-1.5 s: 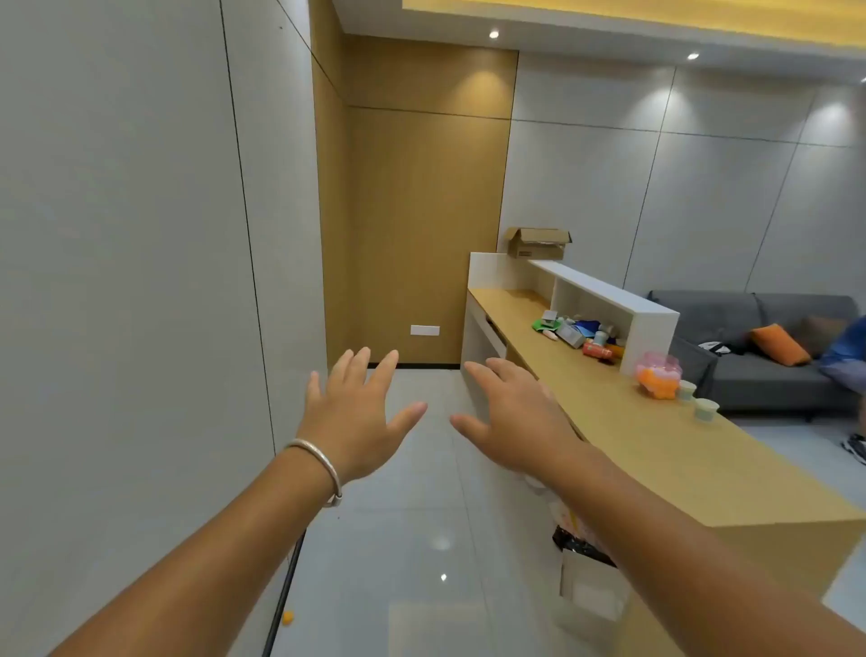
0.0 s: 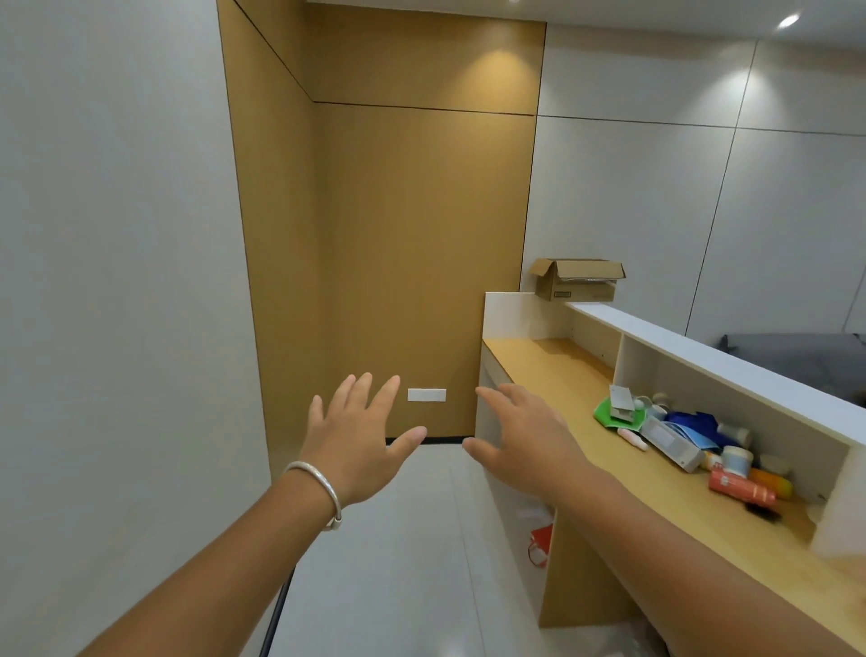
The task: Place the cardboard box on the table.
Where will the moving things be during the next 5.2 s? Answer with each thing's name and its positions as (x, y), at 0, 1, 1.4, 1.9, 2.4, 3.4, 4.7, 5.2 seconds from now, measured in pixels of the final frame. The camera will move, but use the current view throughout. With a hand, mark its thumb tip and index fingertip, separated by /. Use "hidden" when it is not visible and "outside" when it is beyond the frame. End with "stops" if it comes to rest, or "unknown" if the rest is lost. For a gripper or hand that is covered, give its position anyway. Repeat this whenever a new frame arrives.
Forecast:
open cardboard box: (578, 280) (578, 280) (578, 280) (578, 280) (578, 280) (578, 280) (566, 297) (553, 338)
left hand: (420, 423)/(393, 371) (415, 310)/(403, 293) (427, 300)/(417, 286) (427, 283)/(420, 273) (453, 284)/(449, 276) (526, 271)/(529, 261) (521, 277)/(522, 275) (498, 305)/(499, 303)
right hand: (462, 431)/(477, 377) (435, 311)/(442, 294) (442, 306)/(449, 290) (441, 290)/(448, 278) (465, 288)/(471, 280) (536, 267)/(543, 259) (526, 279)/(527, 276) (502, 306)/(506, 304)

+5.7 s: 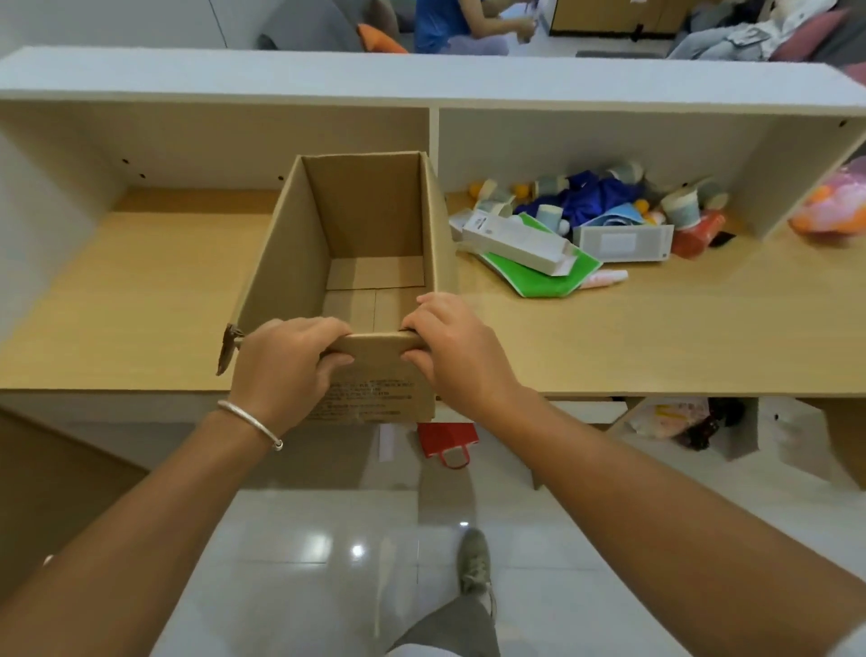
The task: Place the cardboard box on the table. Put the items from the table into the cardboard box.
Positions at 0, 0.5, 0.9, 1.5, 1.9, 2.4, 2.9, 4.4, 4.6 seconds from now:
open cardboard box: (359, 282) (318, 302) stops
long white carton with barcode: (518, 242) (518, 242) (518, 242) (518, 242) (513, 245) (530, 229) (465, 180) hidden hidden
flat white-grey box: (624, 242) (624, 242) (624, 242) (624, 242) (612, 246) (609, 239) (525, 148) (331, 240) (331, 240)
left hand: (345, 358)/(346, 344) (444, 289)/(433, 253) (544, 257)/(531, 201) (546, 250)/(553, 212) (526, 254)/(539, 228) (539, 236)/(563, 209) (497, 190)/(515, 134) (596, 253)/(586, 206) (620, 272)/(614, 238)
right hand: (405, 351)/(406, 333) (489, 281)/(487, 270) (572, 265)/(577, 237) (641, 258)/(637, 225) (636, 259)/(620, 220) (644, 245)/(629, 209) (564, 170)/(564, 107) (635, 237)/(639, 206) (669, 248)/(679, 221)

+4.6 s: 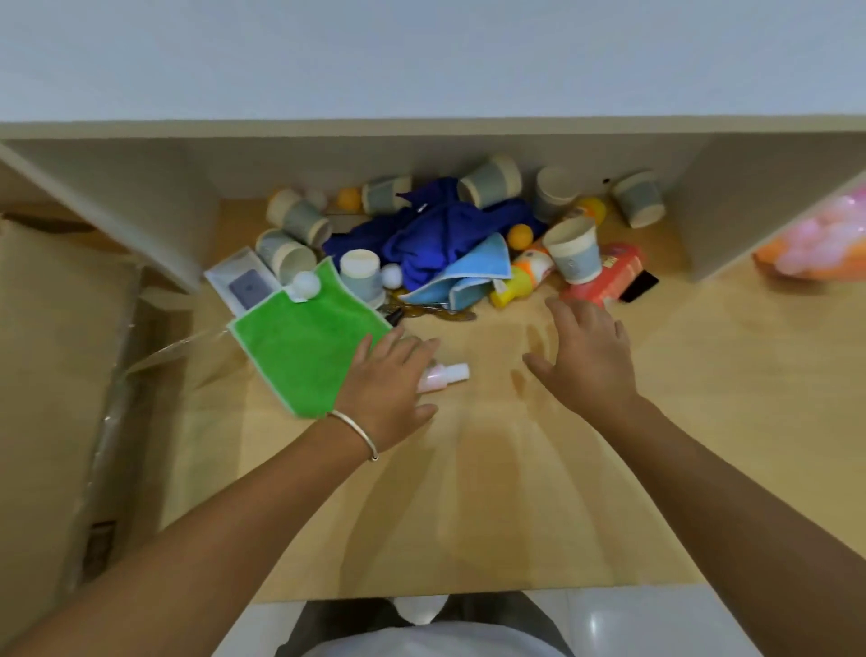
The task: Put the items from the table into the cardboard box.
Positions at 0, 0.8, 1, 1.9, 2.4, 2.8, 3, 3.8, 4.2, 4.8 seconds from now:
small pink bottle: (438, 377) (444, 371) (432, 354) outside outside stops
paper cup: (574, 251) (573, 245) (536, 236) outside hidden hidden hidden hidden hidden hidden
green cloth: (309, 341) (309, 341) (309, 341) (309, 341) (309, 341) (309, 341) (309, 341) (310, 339) (300, 348) (195, 326)
red drink bottle: (608, 275) (608, 275) (608, 275) (608, 275) (608, 275) (608, 275) (608, 275) (605, 268) (602, 263) (351, 233)
left hand: (435, 405)/(437, 337) (458, 361)/(457, 349) (448, 354)/(438, 333) outside outside (236, 381)/(207, 320) (328, 390)/(305, 331) (354, 382)/(356, 356) (297, 386)/(322, 355) (32, 379)/(44, 328)
right hand: (526, 353)/(552, 299) (563, 258)/(577, 239) (526, 253)/(545, 226) outside (32, 287)/(16, 210) (353, 292)/(368, 238) (456, 300)/(475, 256) (562, 282)/(610, 248) (577, 282)/(612, 252) (315, 287)/(338, 203)

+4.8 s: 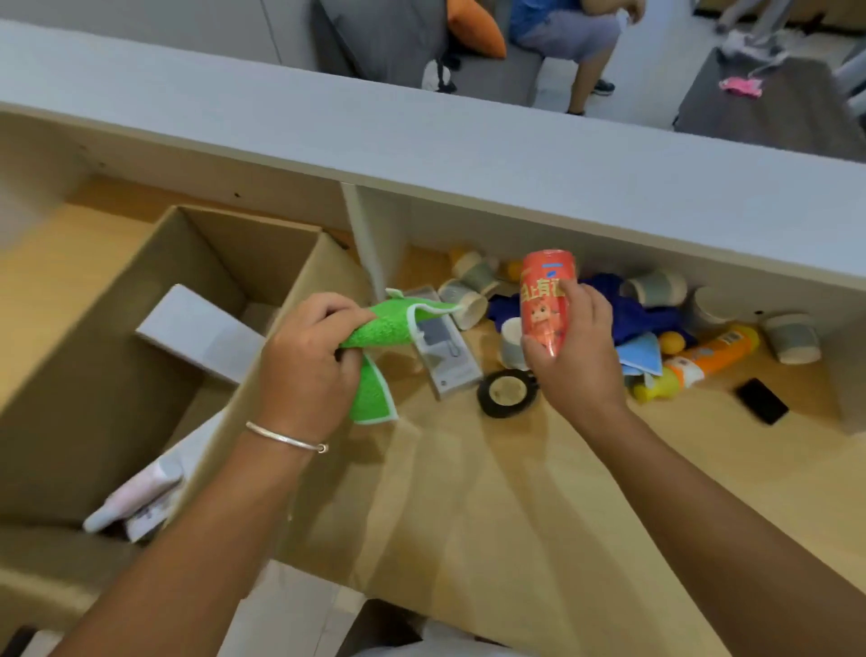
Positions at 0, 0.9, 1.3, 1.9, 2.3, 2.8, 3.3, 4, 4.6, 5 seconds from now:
green cloth: (383, 339) (150, 437) stops
red drink bottle: (547, 301) (266, 327) (266, 327) (266, 327) (266, 327) (266, 327) (266, 327) (266, 327) hidden hidden
white power bank box: (442, 345) (442, 345) (442, 345) (426, 328) (419, 338) (397, 304) (216, 311) (189, 457) stops
black tape roll: (506, 393) (506, 393) (506, 393) (493, 396) (501, 398) (460, 343) (323, 280) (239, 356) stops
royal blue cloth: (625, 312) (625, 312) (625, 312) (625, 312) (625, 312) (625, 312) (625, 312) (625, 312) (625, 312) (583, 324)
left hand: (341, 348)/(365, 316) (177, 376)/(167, 330) (418, 385)/(417, 346) (481, 358)/(431, 325) (457, 386)/(424, 342) (414, 375)/(379, 318) (195, 402)/(125, 332) (315, 369)/(287, 304) (530, 365)/(516, 312) (540, 358)/(522, 311)
right hand: (526, 336)/(566, 278) (291, 333)/(311, 286) (487, 397)/(509, 356) (487, 410)/(496, 371) (493, 411)/(504, 372) (439, 365)/(455, 319) (256, 319)/(272, 252) (387, 346)/(404, 301) (577, 373)/(596, 335) (580, 335)/(606, 300)

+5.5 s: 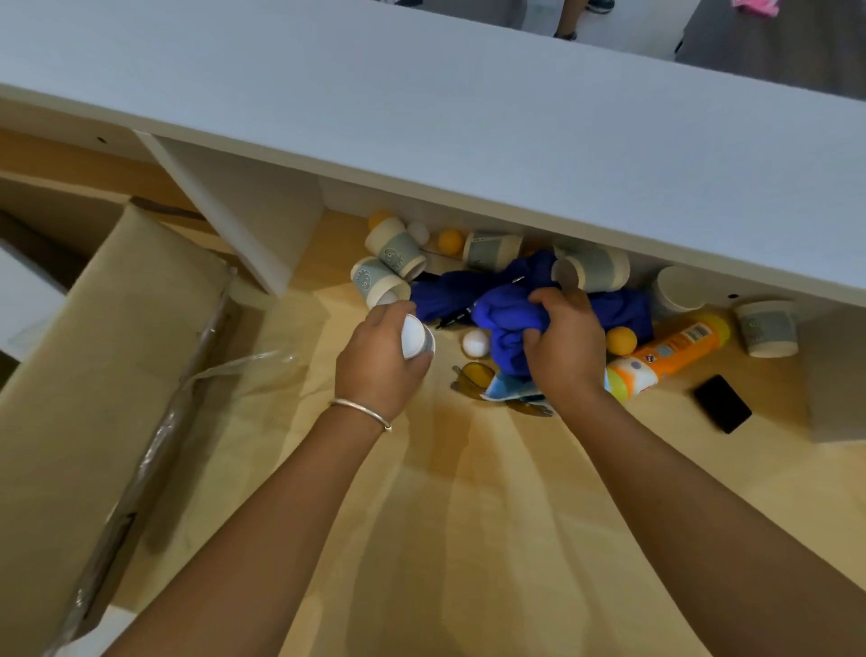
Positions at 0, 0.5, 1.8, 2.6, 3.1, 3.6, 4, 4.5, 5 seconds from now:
paper cup: (414, 337) (272, 311) outside outside stops
royal blue cloth: (521, 318) (430, 273) outside (51, 356) stops
light blue cloth: (511, 387) (511, 387) (511, 387) (511, 387) (511, 387) (522, 372) (483, 355) (273, 309) outside
orange ping-pong ball: (621, 340) (621, 340) (621, 340) (621, 340) (621, 340) (548, 361) (529, 334) (334, 262) outside
left hand: (428, 346)/(413, 304) (278, 337)/(242, 266) outside (321, 401)/(311, 343) (523, 417)/(513, 358) (511, 376)/(509, 371) (451, 342)/(457, 333) (62, 307)/(59, 287) outside
right hand: (539, 326)/(534, 294) (432, 289)/(418, 256) outside (436, 398)/(449, 367) (562, 390)/(571, 353) (558, 370)/(553, 343) (527, 353)/(532, 319) (275, 298)/(280, 245) outside

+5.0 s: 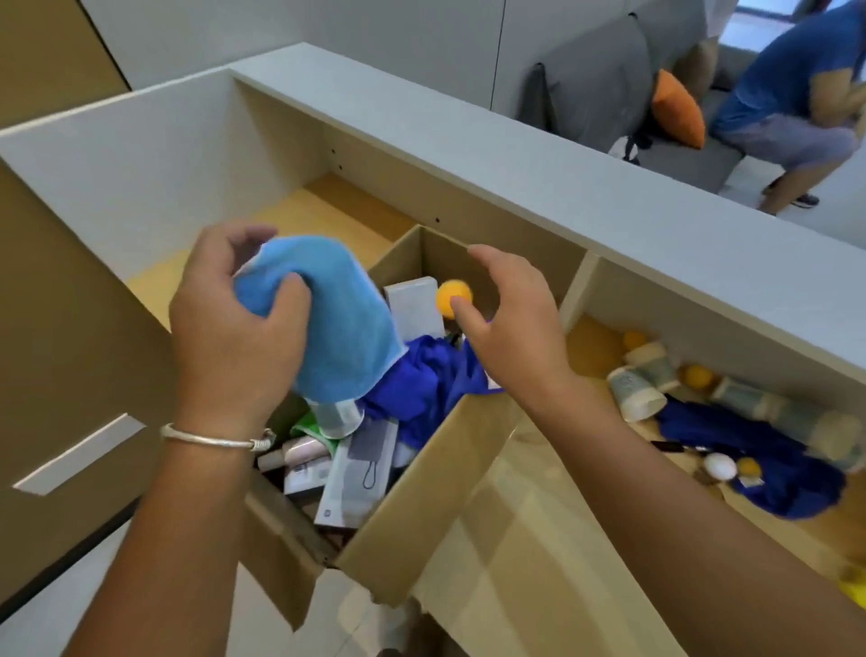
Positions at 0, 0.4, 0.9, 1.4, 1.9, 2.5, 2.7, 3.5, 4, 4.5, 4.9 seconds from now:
light blue cloth: (325, 318) (287, 385) (287, 385) (287, 385) (287, 385) (287, 385) (287, 385) (287, 385) (287, 385) hidden hidden
orange ping-pong ball: (453, 298) (437, 367) (437, 367) (437, 367) (437, 367) (437, 367) (437, 367) (437, 367) hidden hidden hidden
yellow-tinted glasses: (702, 521) (702, 521) (702, 521) (719, 509) (688, 507) (629, 424) (543, 375) (362, 453) hidden hidden hidden
white ping-pong ball: (720, 466) (720, 466) (720, 466) (720, 466) (712, 470) (665, 376) (591, 324) (464, 347) (464, 347) hidden hidden
black pen: (677, 447) (677, 447) (677, 447) (677, 447) (677, 447) (677, 447) (677, 447) (677, 447) (677, 447) (699, 451) (688, 465)
small orange ball: (748, 467) (748, 467) (748, 467) (748, 467) (748, 467) (748, 467) (748, 467) (748, 467) (748, 467) (750, 467) (738, 484)
left hand: (288, 274)/(282, 231) (472, 350)/(462, 306) (682, 488)/(680, 443) (723, 531)/(706, 526) (684, 503)/(676, 508) (621, 431)/(623, 429) (531, 381)/(527, 378) (549, 391)/(547, 371) (696, 463)/(694, 440) (687, 459)/(684, 445) (666, 467)/(669, 466)
right hand: (457, 295)/(472, 246) (557, 371)/(577, 332) (740, 514)/(761, 481) (758, 506)/(766, 478) (717, 475)/(714, 451) (661, 381)/(671, 359) (577, 329)/(597, 299) (613, 404)/(640, 374) (775, 501)/(804, 476) (745, 483)/(759, 455) (730, 492)/(749, 475)

